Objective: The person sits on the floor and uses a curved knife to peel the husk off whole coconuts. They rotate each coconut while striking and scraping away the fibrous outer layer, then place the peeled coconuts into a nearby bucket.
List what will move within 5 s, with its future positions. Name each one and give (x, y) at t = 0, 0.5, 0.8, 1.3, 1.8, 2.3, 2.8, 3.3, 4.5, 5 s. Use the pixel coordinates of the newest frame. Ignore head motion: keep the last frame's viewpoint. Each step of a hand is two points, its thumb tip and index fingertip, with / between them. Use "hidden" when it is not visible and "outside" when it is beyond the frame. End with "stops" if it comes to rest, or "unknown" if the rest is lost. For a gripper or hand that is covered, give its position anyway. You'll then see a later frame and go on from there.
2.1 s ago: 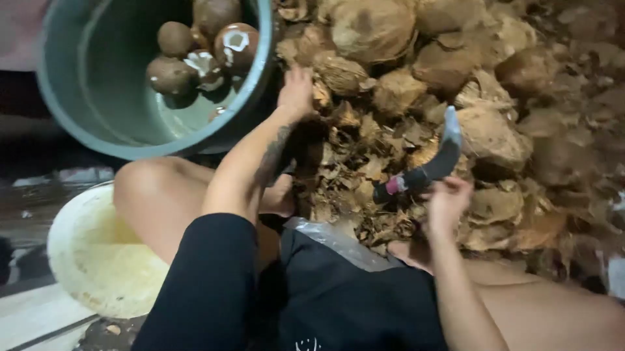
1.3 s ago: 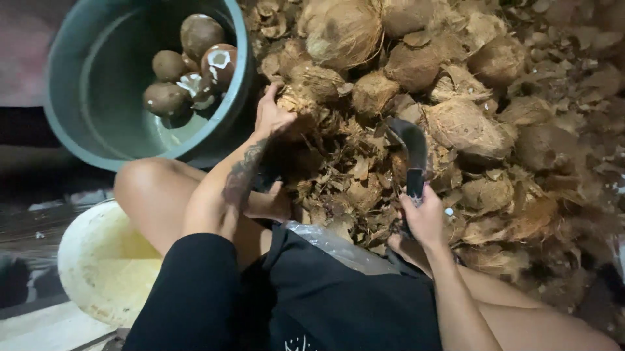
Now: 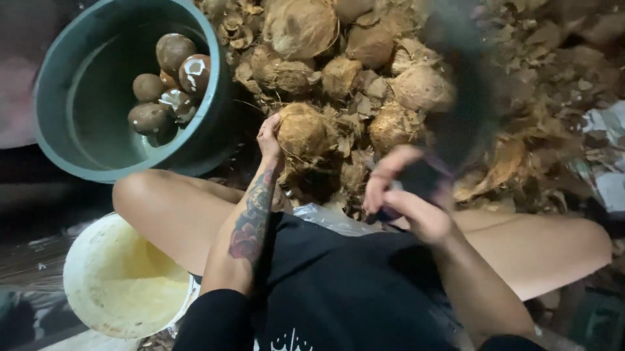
curved knife: (457, 122) (420, 138) (361, 173) (357, 162) (405, 62) (384, 83) (389, 80) stops
brown coconut: (306, 135) (313, 139) (310, 137) (302, 132) (302, 118) (306, 122) (356, 154) (393, 153) (365, 126) (345, 124)
left hand: (274, 117)/(276, 116) (287, 121)/(289, 119) (273, 114)/(280, 112) (266, 110)/(282, 108) (261, 107)/(281, 101) (292, 100)/(315, 102) (335, 97)/(352, 112) (412, 115)/(410, 122) (361, 133)/(368, 99) (349, 127)/(353, 98)
right hand: (381, 195)/(379, 172) (384, 202)/(383, 199) (373, 201)/(381, 211) (376, 197)/(385, 203) (398, 109)/(411, 101) (369, 117)/(389, 93) (371, 127)/(372, 143) (492, 92)/(446, 116) (349, 115)/(362, 104) (428, 66)/(416, 80)

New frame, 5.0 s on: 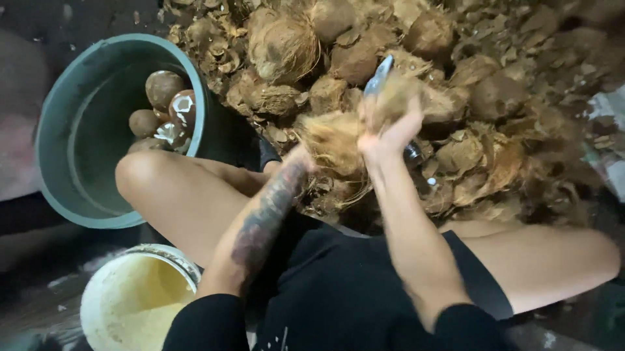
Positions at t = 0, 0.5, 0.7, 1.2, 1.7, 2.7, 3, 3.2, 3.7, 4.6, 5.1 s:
curved knife: (377, 80) (377, 80) (377, 80) (377, 80) (377, 80) (377, 80) (377, 80) (377, 80) (377, 80) (372, 99) (521, 276)
brown coconut: (335, 146) (360, 169) (368, 158) (363, 142) (335, 160) (375, 169) (340, 143) (312, 119) (335, 128) (324, 132) (324, 132)
clump of coconut husk: (393, 99) (470, 67) (569, 11) (516, 86) hidden hidden hidden hidden hidden hidden hidden
strip of coconut husk: hidden hidden hidden hidden hidden (529, 27) (617, 73) (620, 76) hidden hidden hidden
left hand: (341, 146)/(342, 116) (363, 135)/(388, 125) (375, 142)/(400, 132) (341, 103)/(371, 108) (344, 111)/(349, 121) (341, 160)/(367, 151) (347, 146)/(364, 142) (353, 140)/(369, 135) (344, 123)/(363, 105) (291, 105)/(326, 109) (299, 112)/(321, 113)
right hand: (410, 87)/(400, 101) (501, 49)/(436, 72) (580, 40)/(560, 30) outside (336, 128)/(336, 140) outside outside outside/(614, 76) (443, 105)/(422, 108) (367, 132)/(381, 129) (390, 242)/(394, 240)

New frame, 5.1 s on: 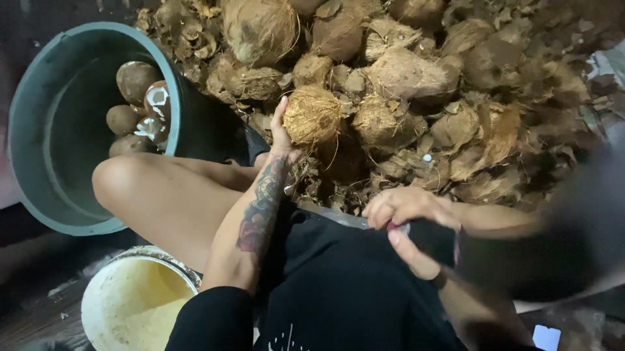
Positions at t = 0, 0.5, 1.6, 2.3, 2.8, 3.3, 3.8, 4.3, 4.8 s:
curved knife: (527, 261) (440, 173) (456, 277) (356, 174) (351, 167) (420, 254) (444, 283) (397, 248) (418, 174)
brown coconut: (312, 116) (315, 119) (319, 127) (318, 124) (316, 122) (318, 126) (317, 131) stops
left hand: (284, 96)/(308, 96) (287, 100)/(311, 99) (298, 104)/(316, 106) (295, 103)/(316, 104) (300, 100)/(308, 100) (294, 106)/(314, 105) (298, 108)/(313, 109) (298, 115)/(313, 114) (289, 106)/(309, 107)
right hand: (387, 231)/(391, 228) (373, 221)/(379, 227) (363, 220)/(360, 223) (362, 203)/(369, 214) (355, 208)/(365, 212) (364, 215)/(365, 222) (364, 221)/(359, 219) (357, 228)/(359, 236) (364, 219)/(375, 228)

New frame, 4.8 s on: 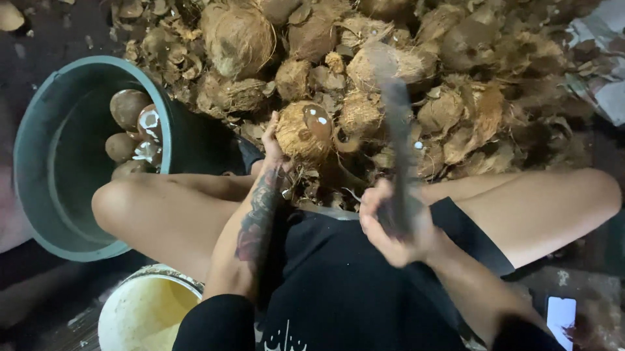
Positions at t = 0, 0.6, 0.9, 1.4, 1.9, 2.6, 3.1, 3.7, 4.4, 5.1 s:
curved knife: (400, 156) (464, 183) (361, 174) (344, 162) (397, 118) (338, 157) (515, 265) (421, 128) (392, 142) (490, 258)
brown coconut: (304, 131) (304, 134) (299, 126) (298, 124) (311, 125) (300, 119) (293, 120) (294, 122) (300, 129) (297, 131)
left hand: (275, 111)/(296, 109) (274, 115)/(296, 114) (269, 115)/(287, 114) (274, 110)/(294, 107) (279, 113)/(296, 104) (275, 110)/(291, 104) (267, 112)/(281, 105) (261, 106)/(290, 103) (270, 108)/(292, 106) (269, 112)/(292, 109)
right hand: (354, 206)/(367, 214) (371, 204)/(374, 214) (356, 200)/(362, 214) (353, 194)/(359, 201) (358, 179)/(358, 175) (353, 202)/(362, 204) (380, 200)/(387, 203) (369, 194)/(376, 187) (366, 207)/(372, 218) (363, 199)/(371, 213)

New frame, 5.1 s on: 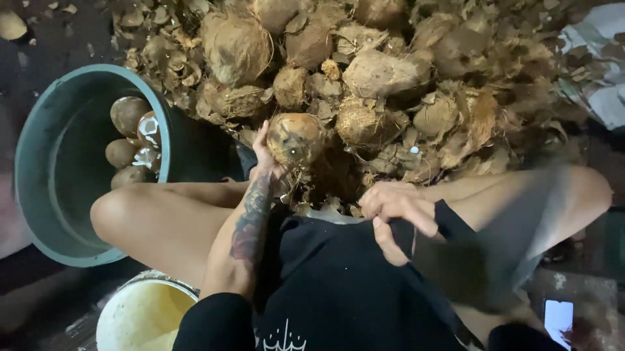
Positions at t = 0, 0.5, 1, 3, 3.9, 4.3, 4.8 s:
curved knife: (483, 263) (342, 173) (344, 167) (358, 170) (332, 160) (414, 260) (448, 266)
brown coconut: (296, 139) (296, 128) (295, 137) (290, 121) (299, 124) stops
left hand: (268, 121)/(291, 118) (264, 117)/(286, 114) (266, 108)/(292, 102) (259, 112)/(281, 106) (279, 115)/(293, 100) (266, 110)/(290, 109) (267, 106)/(289, 105)
right hand: (359, 206)/(367, 220) (343, 228)/(349, 230) (348, 204)/(355, 213) (348, 196)/(351, 209) (333, 205)/(337, 207) (361, 208)/(368, 205) (355, 209)/(364, 220)

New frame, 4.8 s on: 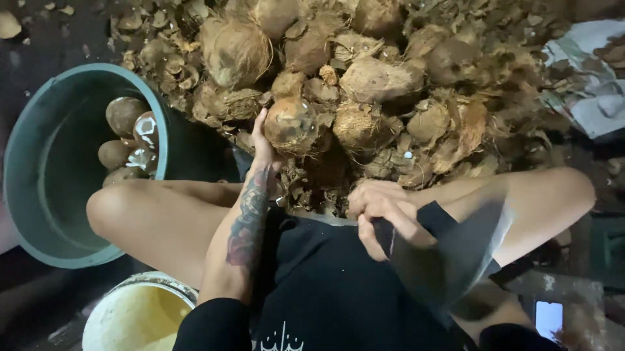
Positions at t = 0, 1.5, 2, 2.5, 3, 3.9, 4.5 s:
curved knife: (444, 263) (418, 240) (386, 125) (337, 165) (355, 174) (391, 149) (444, 175)
brown coconut: (292, 126) (288, 137) (298, 136) (303, 134) (300, 137) (298, 136) (293, 133)
left hand: (266, 107)/(287, 107) (260, 122)/(282, 123) (261, 112)/(296, 112) (280, 117)/(300, 117) (270, 115)/(293, 115) stops
right hand: (354, 209)/(361, 219) (349, 208)/(353, 215) (357, 188)/(364, 196) (346, 212)/(356, 220) (353, 200)/(356, 209) (357, 196)/(359, 199) (363, 209)/(371, 219)

